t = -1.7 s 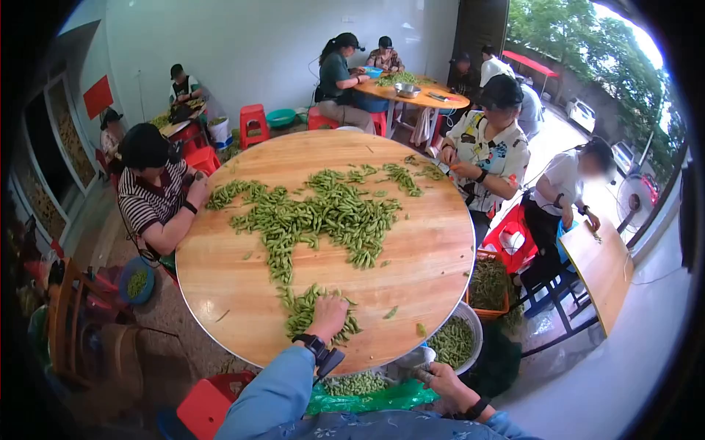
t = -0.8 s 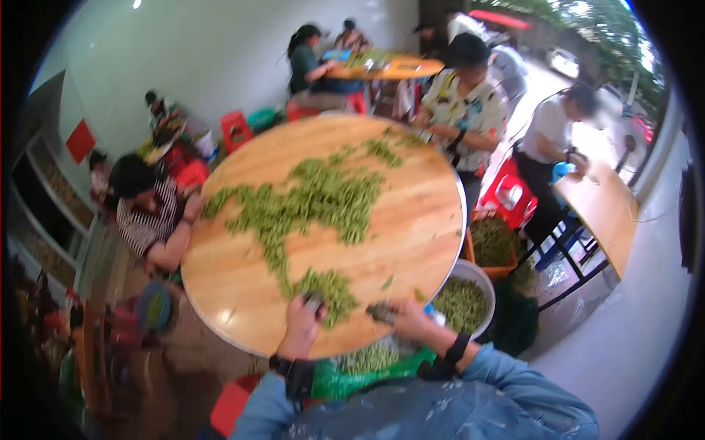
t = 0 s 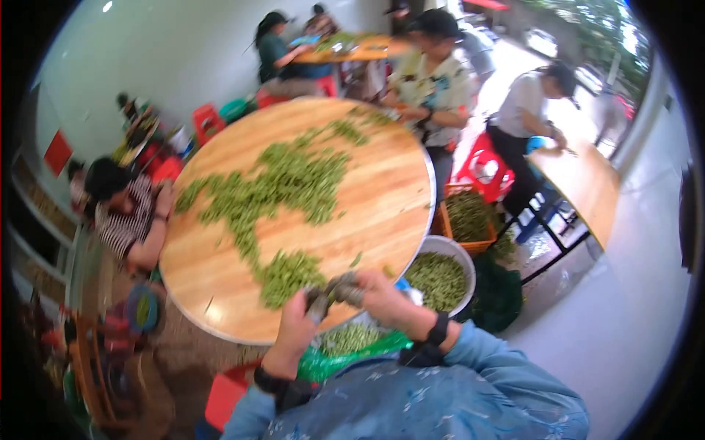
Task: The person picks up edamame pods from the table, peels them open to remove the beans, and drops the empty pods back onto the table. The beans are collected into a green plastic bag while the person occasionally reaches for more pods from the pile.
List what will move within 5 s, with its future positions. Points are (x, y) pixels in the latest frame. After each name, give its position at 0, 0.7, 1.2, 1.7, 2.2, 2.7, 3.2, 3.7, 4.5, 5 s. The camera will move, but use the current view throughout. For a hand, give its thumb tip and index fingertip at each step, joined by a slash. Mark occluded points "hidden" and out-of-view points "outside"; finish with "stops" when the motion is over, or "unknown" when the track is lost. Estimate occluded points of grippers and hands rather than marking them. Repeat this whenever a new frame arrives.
green edamame pod: (329, 288) (342, 294) (345, 298) (346, 300) (336, 296) (336, 301) (341, 315) (340, 318) (337, 315) (337, 310)
left hand: (323, 300)/(327, 297) (334, 314)/(331, 304) (336, 314)/(330, 314) (339, 315)/(338, 306) (332, 305)/(331, 304) (318, 297)/(331, 316) (332, 306)/(334, 315) (339, 319)/(344, 320) (334, 321)/(338, 312) (336, 315)/(333, 309)
right hand: (338, 291)/(331, 290) (356, 295)/(351, 297) (355, 300)/(351, 304) (354, 301)/(352, 305) (345, 296)/(341, 298) (348, 304)/(345, 302) (351, 315)/(348, 315) (344, 315)/(347, 317) (342, 312)/(341, 313) (342, 308)/(342, 307)

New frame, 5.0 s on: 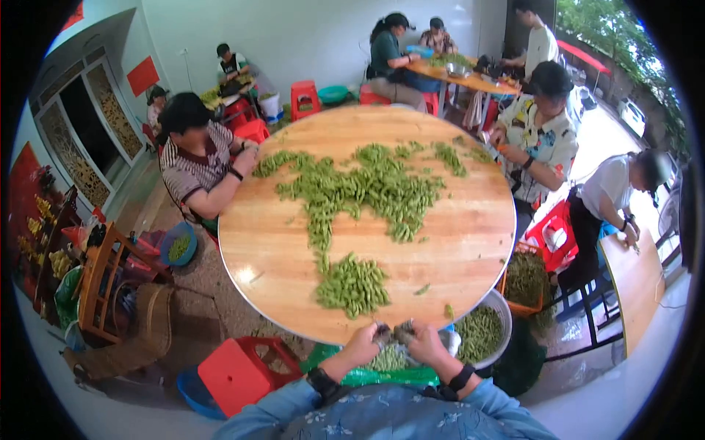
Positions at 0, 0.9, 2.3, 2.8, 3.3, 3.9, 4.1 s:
left hand: (388, 337)/(387, 330) (335, 273)/(339, 265) (385, 335)/(385, 305) (385, 335)/(387, 318) (381, 331)/(383, 344) (386, 344)/(390, 341) (383, 343)/(383, 338)
right hand: (399, 334)/(398, 332) (493, 324)/(494, 323) (402, 334)/(397, 336) (404, 332)/(399, 329) (406, 336)/(396, 330) (405, 340)/(399, 338) (403, 342)/(399, 341)

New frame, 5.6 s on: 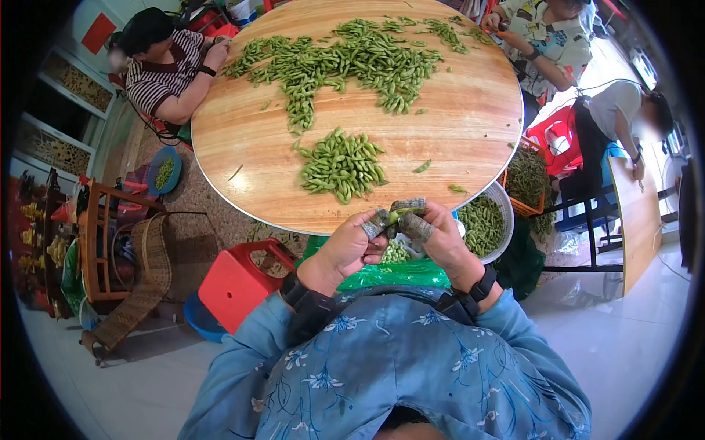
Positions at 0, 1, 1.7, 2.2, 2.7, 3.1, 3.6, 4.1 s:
left hand: (382, 225)/(391, 218) (383, 232)/(383, 223) (378, 228)/(383, 224) (398, 217)/(397, 209) (399, 235)/(401, 228) (365, 168)/(360, 165) (371, 185)/(371, 178) (379, 216)/(380, 207)
right hand: (406, 219)/(397, 211) (398, 232)/(391, 223) (399, 234)/(397, 230) (508, 241)/(514, 233) (477, 228)/(477, 224) (447, 230)/(452, 227) (420, 202)/(414, 198) (403, 202)/(397, 203)

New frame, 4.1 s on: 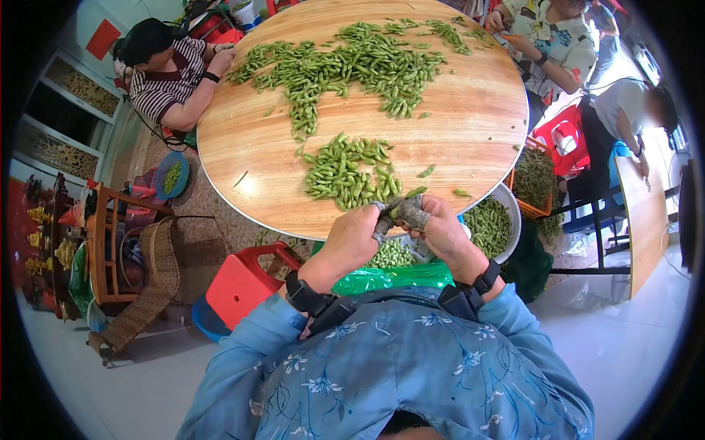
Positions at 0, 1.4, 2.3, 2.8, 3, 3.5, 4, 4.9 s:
green edamame pod: (394, 211) (404, 220) stops
left hand: (380, 224)/(381, 214) (389, 233)/(394, 228) (395, 233)/(395, 224) (386, 238)/(392, 218) (384, 244)/(392, 223) (385, 246)/(396, 225) (390, 239)/(397, 229) (392, 235)/(398, 233)
right hand: (404, 210)/(397, 210) (415, 223)/(410, 221) (406, 236)/(401, 240) (413, 232)/(407, 230) (413, 234)/(406, 234) (416, 230)/(404, 231) (424, 226)/(410, 228) (403, 233)/(402, 233)

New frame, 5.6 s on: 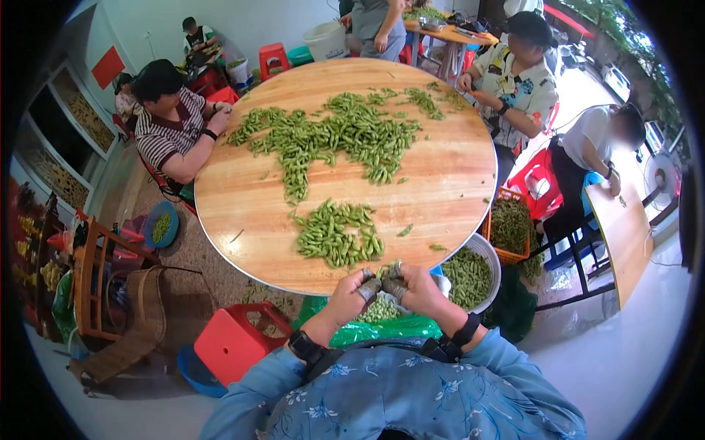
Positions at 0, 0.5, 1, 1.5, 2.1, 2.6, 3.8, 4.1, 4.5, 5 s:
green edamame pod: (383, 273) (379, 276) (375, 275) (369, 283) (389, 286) (386, 282) hidden hidden hidden hidden
left hand: (380, 283)/(382, 286) (368, 284)/(379, 277) (373, 277)/(375, 270) (361, 273)/(365, 274) (368, 276)/(381, 278) (389, 288)/(388, 283) (375, 292)/(383, 280) (384, 291)/(386, 283) (377, 283)/(381, 285) (386, 288)/(388, 287)
right hand: (386, 285)/(386, 281) (386, 289)/(385, 280) (385, 279)/(383, 281) (390, 293)/(384, 288) (402, 289)/(400, 290) (400, 281)/(394, 273) (401, 282)/(396, 281) (402, 282)/(397, 280) (403, 276)/(395, 274) (397, 279)/(389, 280)

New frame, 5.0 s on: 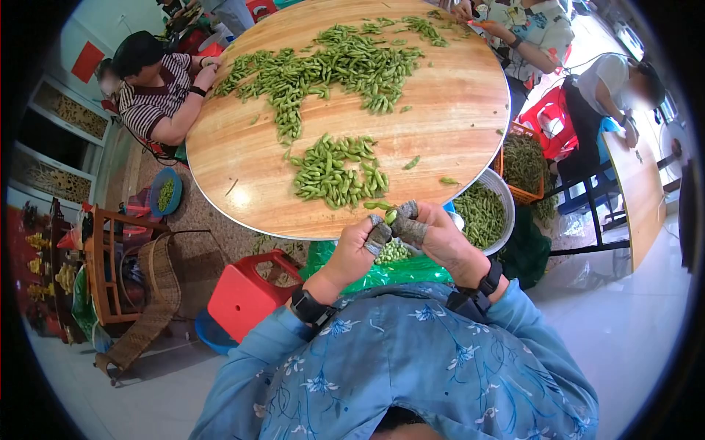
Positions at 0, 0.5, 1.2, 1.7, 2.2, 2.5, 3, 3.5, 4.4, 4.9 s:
green edamame pod: (391, 217) (382, 231) hidden hidden hidden hidden hidden hidden hidden hidden
green edamame pod: (376, 206) (376, 206) (393, 209) hidden hidden hidden hidden hidden hidden hidden
green edamame pod: hidden hidden hidden hidden (402, 193) (390, 213) (391, 215) (394, 219) (384, 228) (384, 228)
left hand: (389, 231)/(392, 230) (374, 219)/(382, 228) (389, 236)/(393, 234) (377, 180)/(380, 176) (400, 202)/(402, 188) (391, 233)/(394, 228) (376, 235)/(374, 219) (371, 244)/(377, 228) (373, 233)/(377, 230) (368, 220)/(379, 229)
right hand: (401, 221)/(392, 222) (392, 233)/(389, 221) (413, 225)/(409, 218) (480, 226)/(479, 225) (416, 194)/(406, 190) (404, 210)/(397, 204) (405, 224)/(398, 221) (403, 221)/(399, 224) (396, 232)/(391, 235) (396, 225)/(391, 228)

